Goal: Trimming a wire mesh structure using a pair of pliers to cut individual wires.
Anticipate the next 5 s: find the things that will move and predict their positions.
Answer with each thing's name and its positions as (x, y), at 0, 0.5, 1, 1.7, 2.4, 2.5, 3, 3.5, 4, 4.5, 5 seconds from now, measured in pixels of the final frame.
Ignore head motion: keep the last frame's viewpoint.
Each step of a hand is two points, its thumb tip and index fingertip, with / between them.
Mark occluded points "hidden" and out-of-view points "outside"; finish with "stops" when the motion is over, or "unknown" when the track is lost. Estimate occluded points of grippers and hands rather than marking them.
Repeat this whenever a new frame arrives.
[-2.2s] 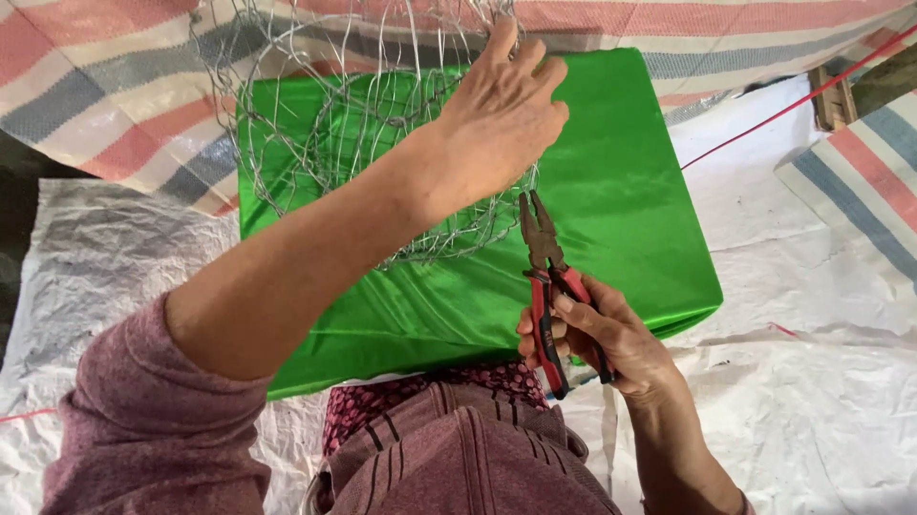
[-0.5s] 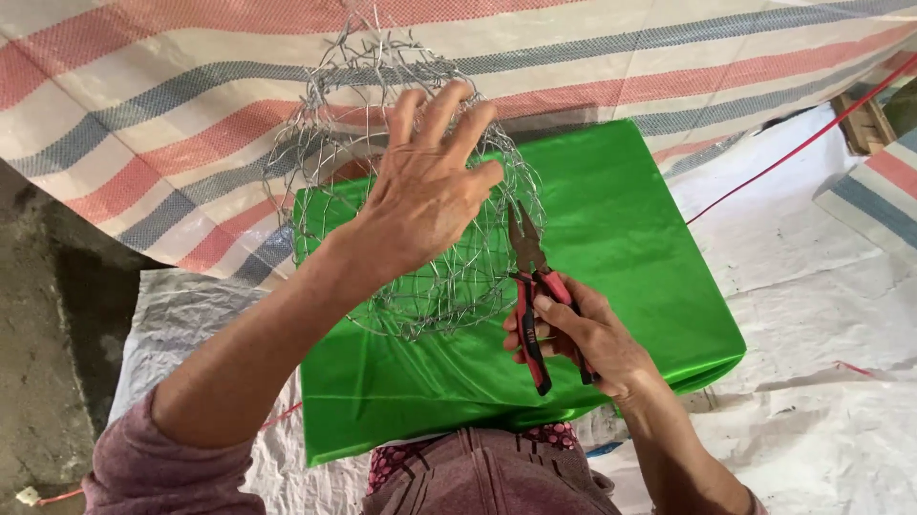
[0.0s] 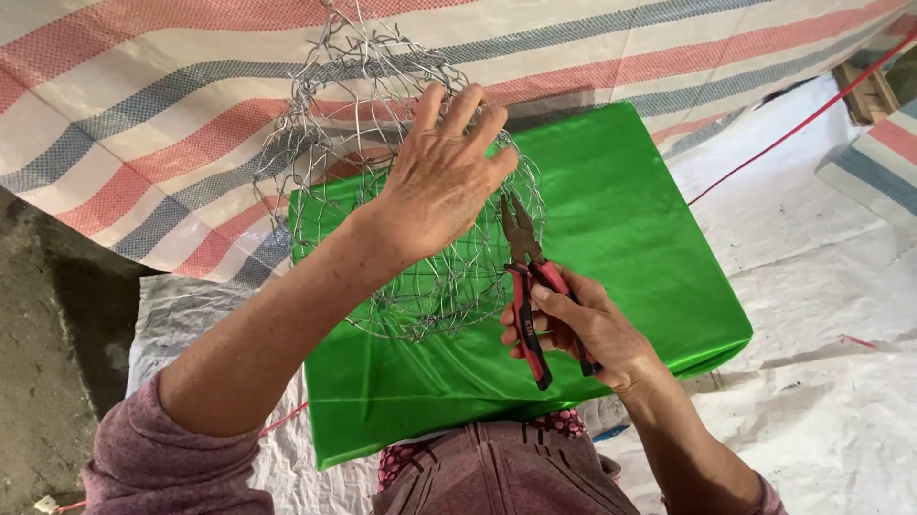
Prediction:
red and black pliers: (530, 266) (533, 258) (531, 260) (541, 252) (546, 250) (545, 253) (530, 277) (449, 304) (388, 294) (382, 283) (388, 281)
wire mesh basket: (401, 182) (399, 177) (400, 180) (399, 179) (400, 179) (404, 175) (378, 176) (378, 176) (358, 197) stops
left hand: (461, 180)/(479, 165) (486, 166)/(477, 170) (490, 163)/(475, 169) (482, 172)/(476, 169) (478, 183)/(480, 167) (487, 173)/(484, 159) (343, 195)/(348, 199) (342, 247)/(320, 235) (358, 232)/(358, 221) (357, 230)/(356, 237) (351, 231)/(349, 243)
right hand: (536, 292)/(517, 284) (535, 284)/(526, 282) (535, 285)/(518, 276) (541, 280)/(539, 278) (545, 277)/(548, 275) (544, 281)/(541, 273) (535, 310)/(519, 296) (467, 341)/(448, 324) (409, 330)/(388, 315) (409, 312)/(391, 307) (405, 305)/(399, 315)

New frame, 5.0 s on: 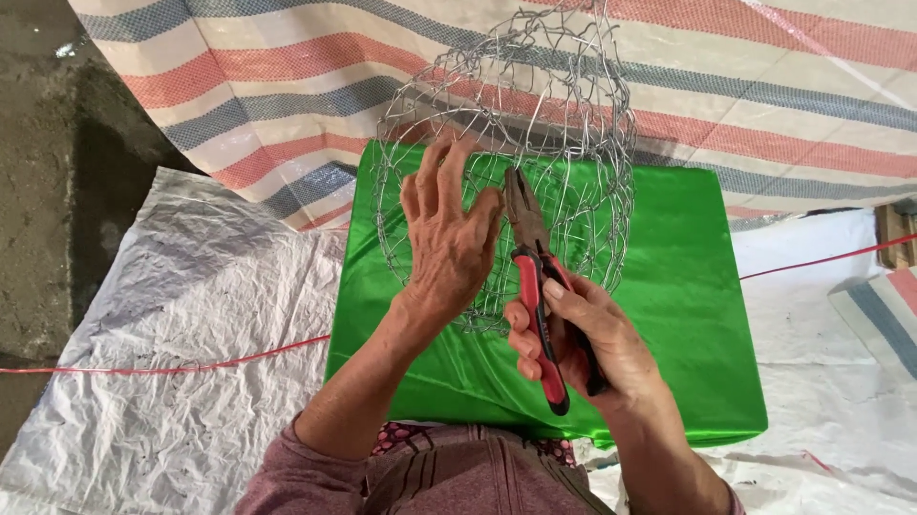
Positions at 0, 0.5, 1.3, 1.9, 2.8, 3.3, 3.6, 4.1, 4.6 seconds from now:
red and black pliers: (537, 256) (531, 270) (508, 235) (506, 221) (677, 254) (654, 238) (709, 193) (698, 135) (739, 137)
wire mesh basket: (512, 169) (510, 172) (514, 164) (512, 162) (515, 167) (505, 157) (526, 154) (533, 165) (526, 163)
left hand: (500, 197)/(492, 208) (491, 193)/(485, 206) (459, 172)/(463, 159) (460, 169)/(477, 150) (373, 100)/(408, 121) (356, 70)/(387, 104) (344, 94)/(374, 118) (383, 189)/(406, 202) (400, 203)/(419, 206)
right hand: (552, 284)/(530, 292) (548, 296)/(524, 300) (526, 259)/(497, 269) (526, 244)/(499, 256) (667, 268)/(671, 256) (646, 257)/(648, 242) (700, 212)/(700, 209) (689, 152)/(692, 150) (719, 145)/(734, 136)

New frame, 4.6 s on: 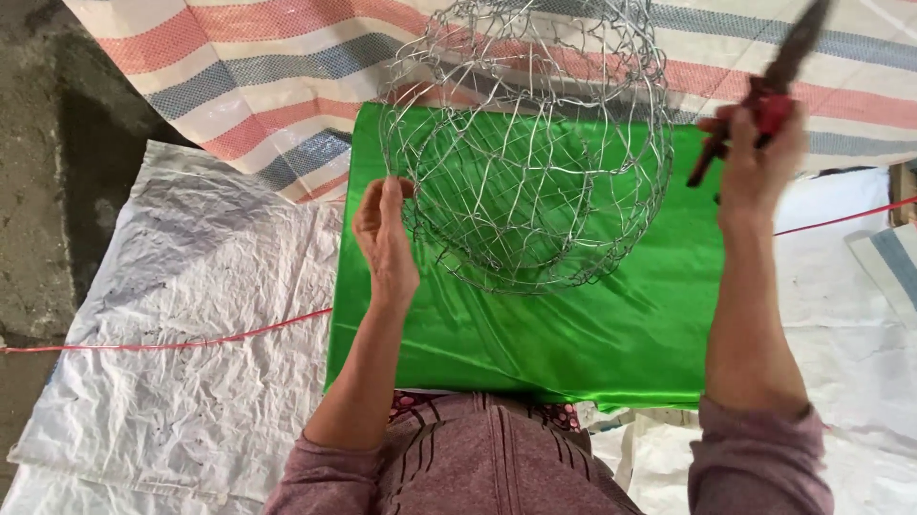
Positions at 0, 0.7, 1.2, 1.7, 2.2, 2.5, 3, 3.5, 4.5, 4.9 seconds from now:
red and black pliers: (761, 97) (570, 292) (556, 268) (567, 266) (564, 263) (561, 268) (557, 275) (554, 276) (521, 261) (521, 266)
left hand: (393, 185)/(413, 187) (513, 224)/(509, 216) (512, 218)/(509, 224) (509, 218)/(506, 223) (508, 217)/(503, 224) (511, 218)/(504, 221) (501, 215)/(496, 225) (502, 217)/(495, 218) (471, 208)/(473, 206) (467, 208)/(465, 221)
right hand: (738, 107)/(756, 96) (602, 325)/(565, 310) (589, 292)/(570, 294) (608, 282)/(587, 288) (591, 280)/(571, 285) (599, 286)/(577, 293) (583, 290)/(554, 289) (587, 294)/(548, 290) (557, 272)/(516, 280) (545, 281)/(522, 286)

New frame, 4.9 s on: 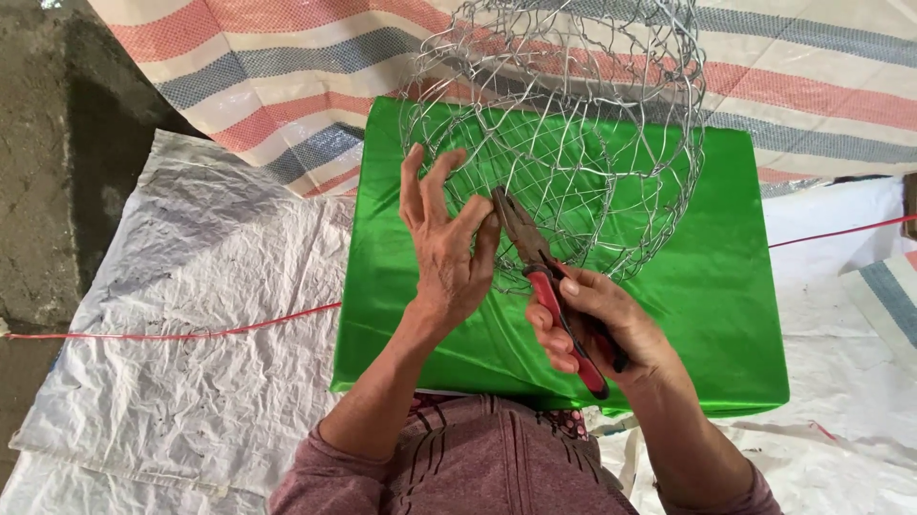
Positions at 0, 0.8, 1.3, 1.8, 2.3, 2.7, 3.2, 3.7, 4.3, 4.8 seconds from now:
red and black pliers: (545, 269) (546, 277) (506, 240) (505, 247) (506, 242) (502, 240) (529, 258) (486, 272) (484, 254) (484, 260)
left hand: (494, 209)/(491, 221) (436, 185)/(445, 166) (448, 178)/(463, 183) (451, 181)/(462, 188) (453, 175)/(462, 192) (455, 172)/(461, 194) (425, 172)/(434, 168) (426, 205)/(431, 193) (450, 203)/(460, 213) (445, 208)/(454, 226)
right hand: (569, 285)/(545, 289) (578, 298)/(540, 298) (542, 260)/(498, 270) (543, 265)/(503, 274) (541, 255)/(510, 268) (530, 259)/(513, 275) (561, 276)/(531, 281) (505, 285)/(490, 298) (501, 268)/(479, 272) (498, 272)/(479, 279)

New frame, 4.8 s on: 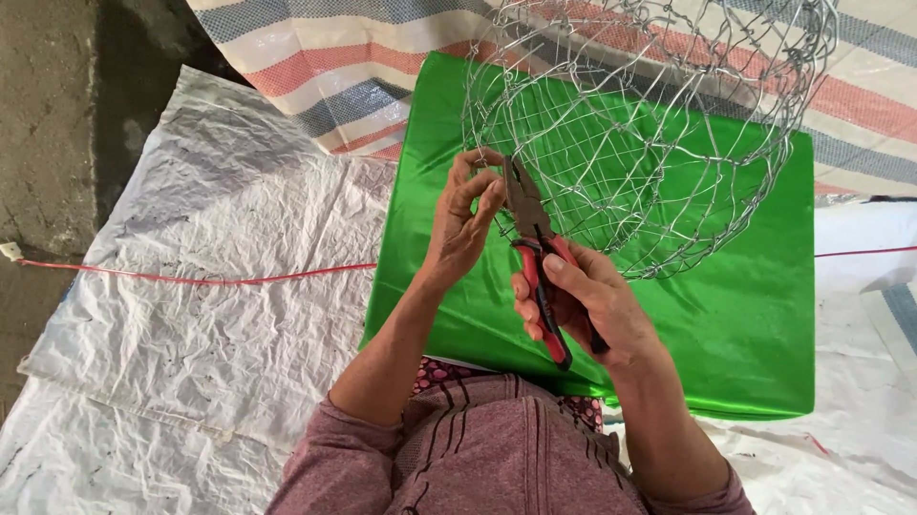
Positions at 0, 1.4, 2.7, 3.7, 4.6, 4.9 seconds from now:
red and black pliers: (537, 243) (518, 251) (497, 269) (516, 261) (513, 246) (516, 238)
left hand: (503, 183)/(507, 203) (484, 204)/(490, 192) (507, 275)/(515, 236) (541, 262)/(531, 234) (537, 290)/(543, 263) (542, 279)/(552, 258)
right hand: (552, 258)/(528, 262) (535, 261)/(505, 264) (766, 109)/(795, 69) (574, 293)/(557, 328) (668, 234)/(673, 220) (737, 90)/(787, 48)

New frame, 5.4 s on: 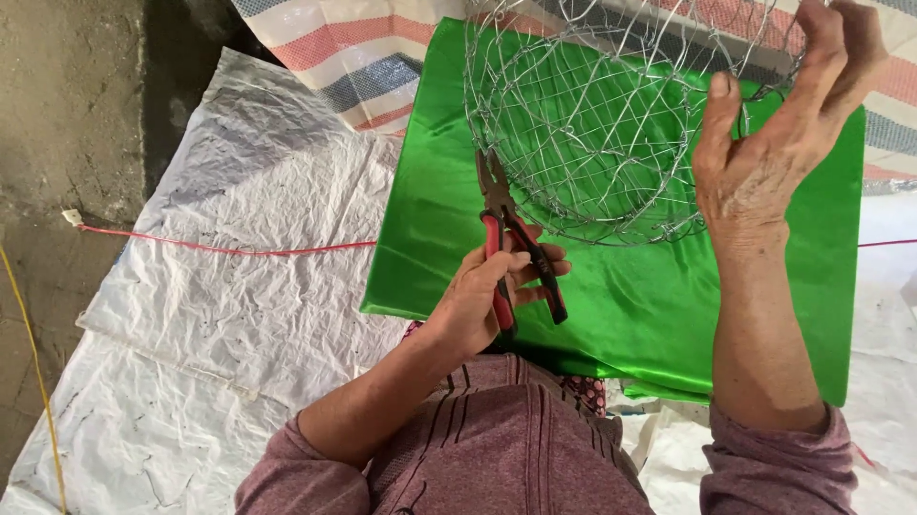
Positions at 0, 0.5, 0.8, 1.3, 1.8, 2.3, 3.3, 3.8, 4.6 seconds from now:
red and black pliers: (502, 216) (497, 217) (498, 220) (498, 221) (494, 221) (493, 220) (484, 221) (484, 226) (474, 224)
wire mesh basket: (638, 79) (636, 79) (632, 80) (627, 81) (628, 81) (628, 82) (625, 81) (620, 83) (617, 81)
left hand: (522, 256)/(536, 234) (518, 256)/(532, 236) (519, 259)/(531, 240) (523, 259)/(534, 240) (519, 259)/(529, 243) (514, 251)/(532, 232) (496, 243)/(524, 232) (494, 246)/(521, 242) (480, 239)/(512, 230)
right hand: (724, 62)/outside (720, 62)/outside (720, 58)/outside (720, 60)/(809, 1) (719, 68)/(803, 9) (718, 67)/(790, 9) (719, 66)/(782, 13) (715, 66)/(776, 15) (724, 58)/(784, 8)

